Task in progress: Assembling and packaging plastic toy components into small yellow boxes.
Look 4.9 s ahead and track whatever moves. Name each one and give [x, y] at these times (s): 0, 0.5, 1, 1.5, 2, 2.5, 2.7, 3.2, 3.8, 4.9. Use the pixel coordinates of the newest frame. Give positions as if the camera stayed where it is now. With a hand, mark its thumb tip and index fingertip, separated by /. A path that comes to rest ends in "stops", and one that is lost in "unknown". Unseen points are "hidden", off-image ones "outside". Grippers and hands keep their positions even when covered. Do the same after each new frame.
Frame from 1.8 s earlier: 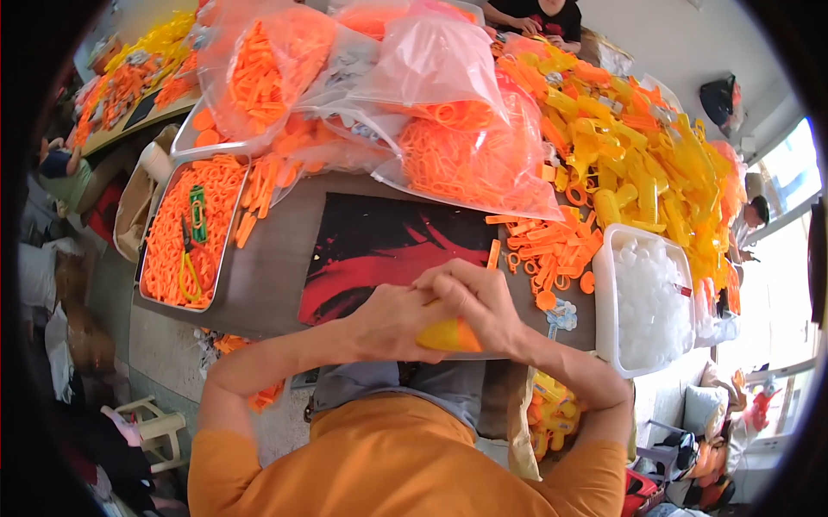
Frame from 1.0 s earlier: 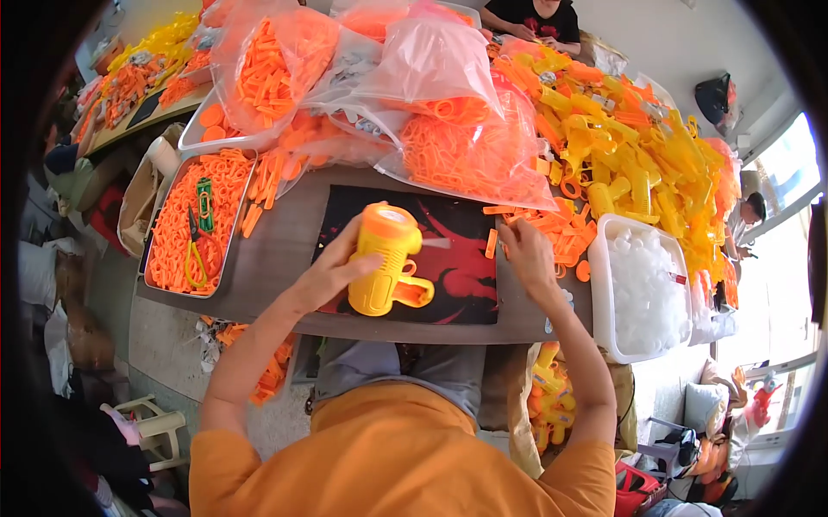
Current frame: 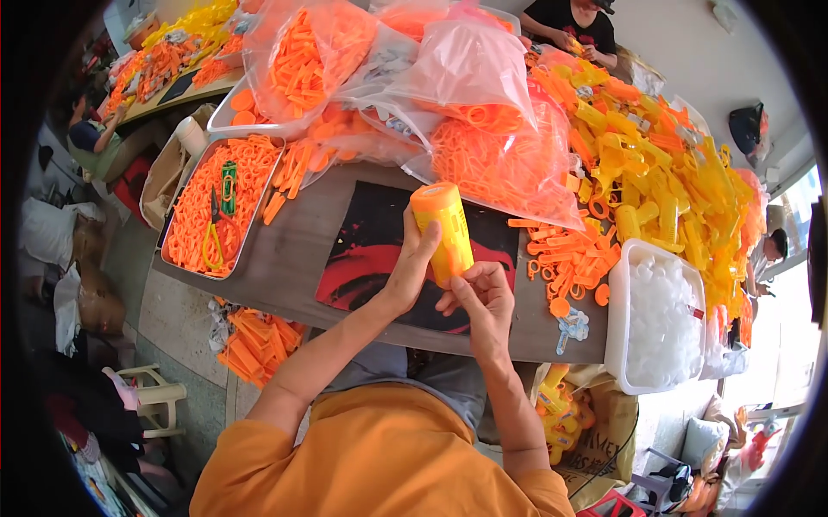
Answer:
yellow toy bubble gun: [444, 235] [441, 243] [436, 232] [440, 264] [450, 263] [463, 272] [473, 296] [470, 338] [434, 289] [440, 287]
orange domed end cap: hidden hidden hidden hidden hidden [481, 260] [492, 291] [466, 283] [434, 274] [445, 262]
flat orange oval cap: [559, 308] [559, 308] [559, 308] [559, 308] [559, 308] [559, 308] [559, 308] [559, 308] [554, 309] [506, 298]
left hand: [435, 221]/[431, 199] [453, 258]/[430, 209] [440, 229]/[424, 200] [437, 284]/[453, 238] [451, 297]/[443, 240] [478, 302]/[474, 236] [476, 317]/[490, 262] [471, 352]/[490, 318] [441, 311]/[428, 249] [448, 303]/[444, 242]
right hand: [457, 278]/[465, 275] [442, 279]/[469, 240] [444, 271]/[467, 230] [480, 260]/[480, 232] [607, 224]/[606, 222] [489, 285]/[492, 267] [503, 289]/[506, 277] [482, 294]/[476, 296] [562, 308]/[568, 298] [507, 300]/[503, 284]

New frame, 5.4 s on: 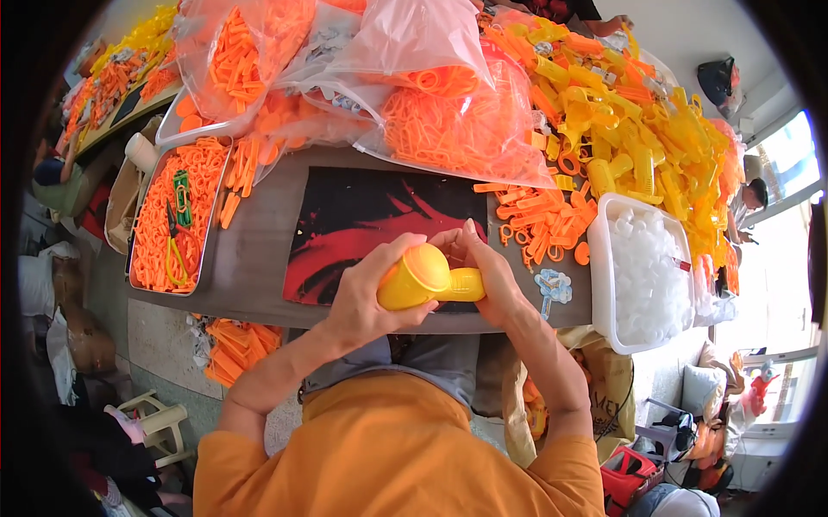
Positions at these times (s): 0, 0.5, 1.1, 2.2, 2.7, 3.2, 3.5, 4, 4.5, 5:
yellow toy bubble gun: [420, 280] [413, 278] [377, 297] [396, 264] [403, 263] [412, 252] [397, 253] [406, 257] stops
orange domed end cap: [428, 265] [419, 257] [380, 340] hidden hidden hidden hidden hidden hidden hidden
orange plastic ring: hidden hidden hidden [460, 264] [430, 251] hidden hidden hidden hidden hidden
left hand: [428, 300]/[414, 233] [431, 299]/[411, 234] [357, 253]/[380, 251] [422, 273]/[401, 218] [406, 250]/[405, 208] [439, 267]/[392, 194] [424, 260]/[382, 201] [435, 284]/[445, 214] [389, 269]/[386, 228] [400, 268]/[400, 228]
right hand: [470, 219]/[430, 249] [473, 217]/[424, 236] [518, 276]/[514, 274] [461, 275]/[474, 249] [442, 250]/[437, 250] [428, 256]/[436, 227] [412, 261]/[413, 232] [545, 247]/[556, 256] [552, 214]/[556, 212] [417, 242]/[422, 238]

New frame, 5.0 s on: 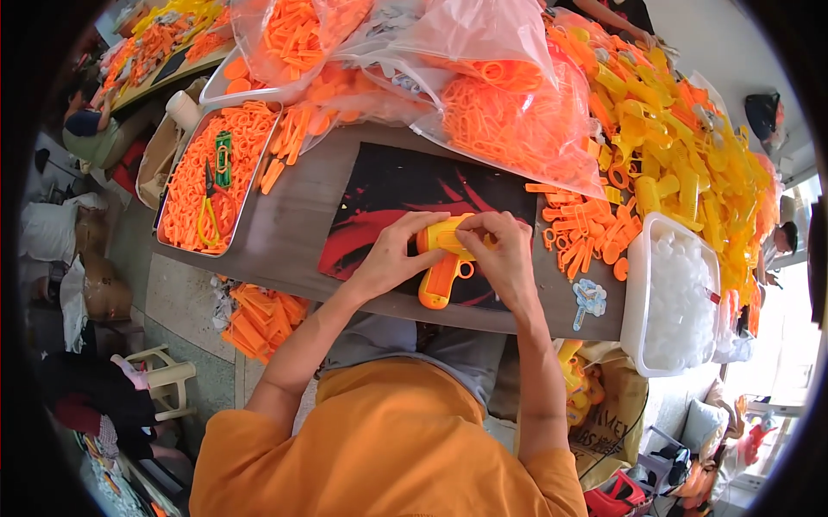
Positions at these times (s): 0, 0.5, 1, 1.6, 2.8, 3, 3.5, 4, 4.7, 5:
yellow toy bubble gun: [448, 248] [443, 247] [461, 245] stops
small blue printed label: hidden hidden hidden [580, 292] [474, 235] [473, 234] [472, 235] [477, 238] [473, 236] [464, 238]
left hand: [441, 255]/[447, 215] [436, 239]/[439, 217] [433, 238]/[437, 217] [437, 232]/[443, 211] [459, 242]/[460, 226] [462, 243]/[459, 228] [457, 241]/[461, 222] [454, 247]/[468, 229] [451, 248]/[466, 235] [448, 252]/[465, 238]
right hand: [463, 232]/[468, 228] [460, 239]/[465, 233] [589, 320]/[593, 308] [571, 298]/[582, 283] [494, 235]/[503, 242] [493, 235]/[502, 243] [483, 258]/[472, 236] [497, 235]/[492, 220] [486, 234]/[491, 213] [478, 239]/[480, 214]

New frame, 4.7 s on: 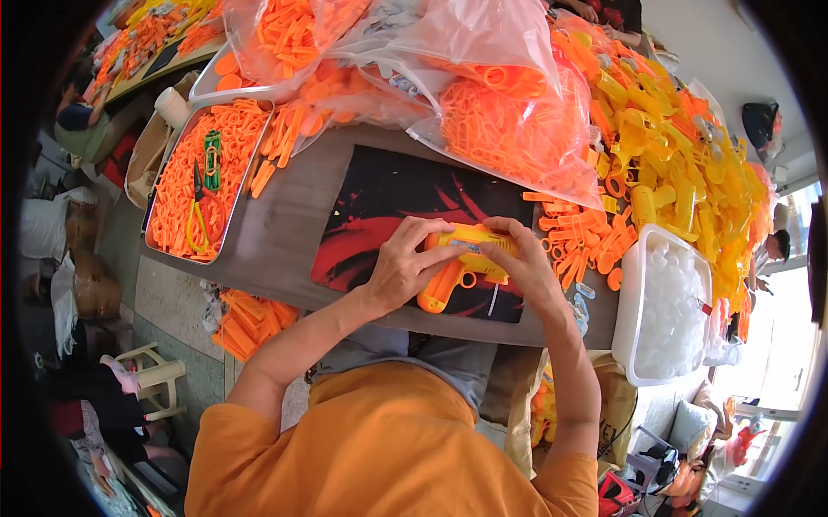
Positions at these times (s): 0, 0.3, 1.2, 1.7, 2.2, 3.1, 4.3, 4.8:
yellow toy bubble gun: [463, 255] [461, 255] [452, 259] [447, 259] [443, 261] [445, 262] [456, 257] [454, 256]
left hand: [449, 259]/[464, 247] [445, 262]/[463, 249] [434, 276]/[457, 228] [444, 223]/[447, 213] [450, 250]/[449, 224] [443, 254]/[454, 226] [448, 248]/[450, 223] [446, 247]/[447, 222]
right hand: [484, 245]/[489, 223] [475, 249]/[478, 222] [573, 232]/[583, 238] [474, 251]/[478, 245] [460, 246]/[468, 246] [464, 246]/[472, 244] [592, 298]/[598, 293] [569, 319]/[565, 296]

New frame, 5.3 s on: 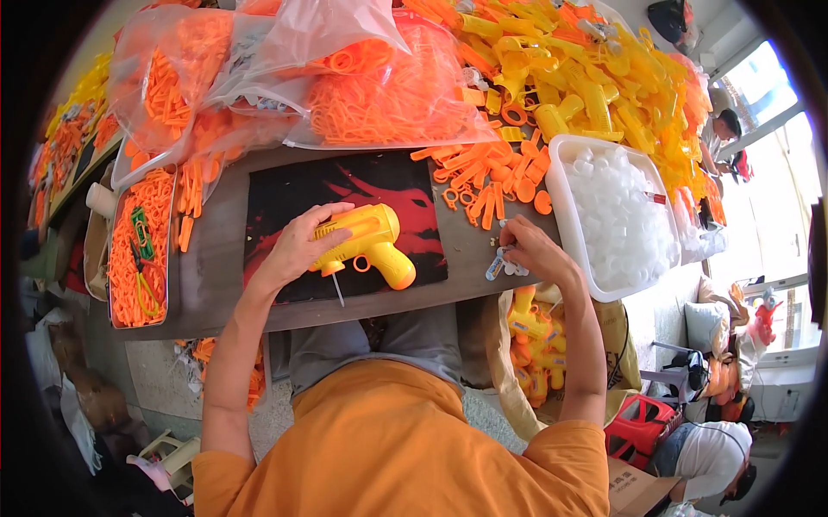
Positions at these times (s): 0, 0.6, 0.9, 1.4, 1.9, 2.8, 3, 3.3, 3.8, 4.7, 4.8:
yellow toy bubble gun: [362, 238] [369, 237] [378, 238] stops
small blue printed label: hidden [511, 224] [472, 217] [422, 219] [384, 227] [379, 228] stops
left hand: [350, 233]/[349, 209] [355, 232]/[354, 202] [366, 234]/[362, 221] [367, 240]/[364, 221] [370, 240]/[368, 221] [369, 242]/[364, 224] [371, 238]/[365, 214] [366, 241]/[364, 220] [368, 249]/[375, 233] stops
right hand: [508, 257]/[508, 243] [529, 223]/[527, 220] [482, 209]/[474, 210] [437, 215]/[443, 226] [407, 217]/[419, 233] [418, 243]/[390, 226] [405, 246]/[374, 233] [397, 221]/[389, 204] [396, 220]/[387, 207] [396, 220]/[400, 213] [390, 220]/[396, 211]

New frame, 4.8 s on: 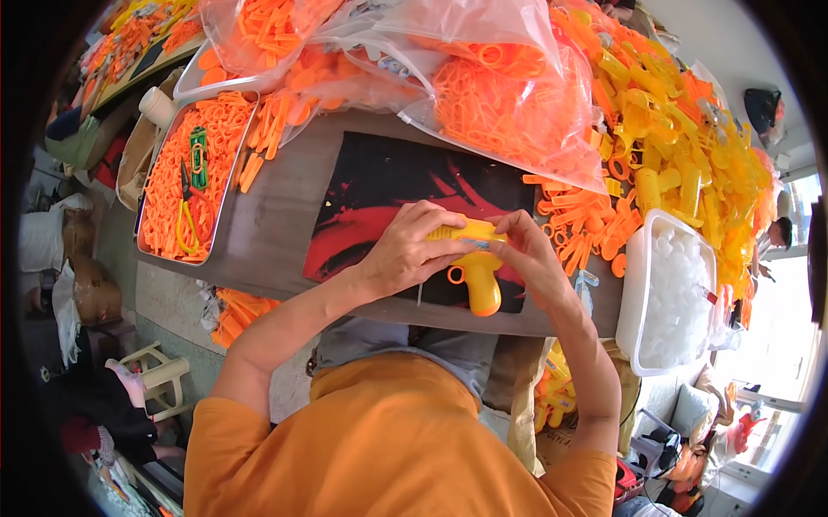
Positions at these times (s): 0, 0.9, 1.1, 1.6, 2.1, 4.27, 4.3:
yellow toy bubble gun: [472, 252] [588, 380] [575, 391] hidden hidden hidden hidden
small blue printed label: [479, 243] [589, 390] [580, 397] hidden hidden hidden hidden
left hand: [454, 261]/[472, 246] [202, 229]/[209, 212] [273, 223]/[282, 211] [352, 236]/[363, 228] [415, 288]/[425, 283] [403, 255]/[384, 203] [405, 255]/[385, 203]
right hand: [490, 242]/[498, 234] [591, 402]/[604, 357] [587, 399]/[587, 371] [516, 366]/[512, 330] [647, 152]/[657, 158] [622, 195]/[625, 184] [625, 194]/[627, 183]

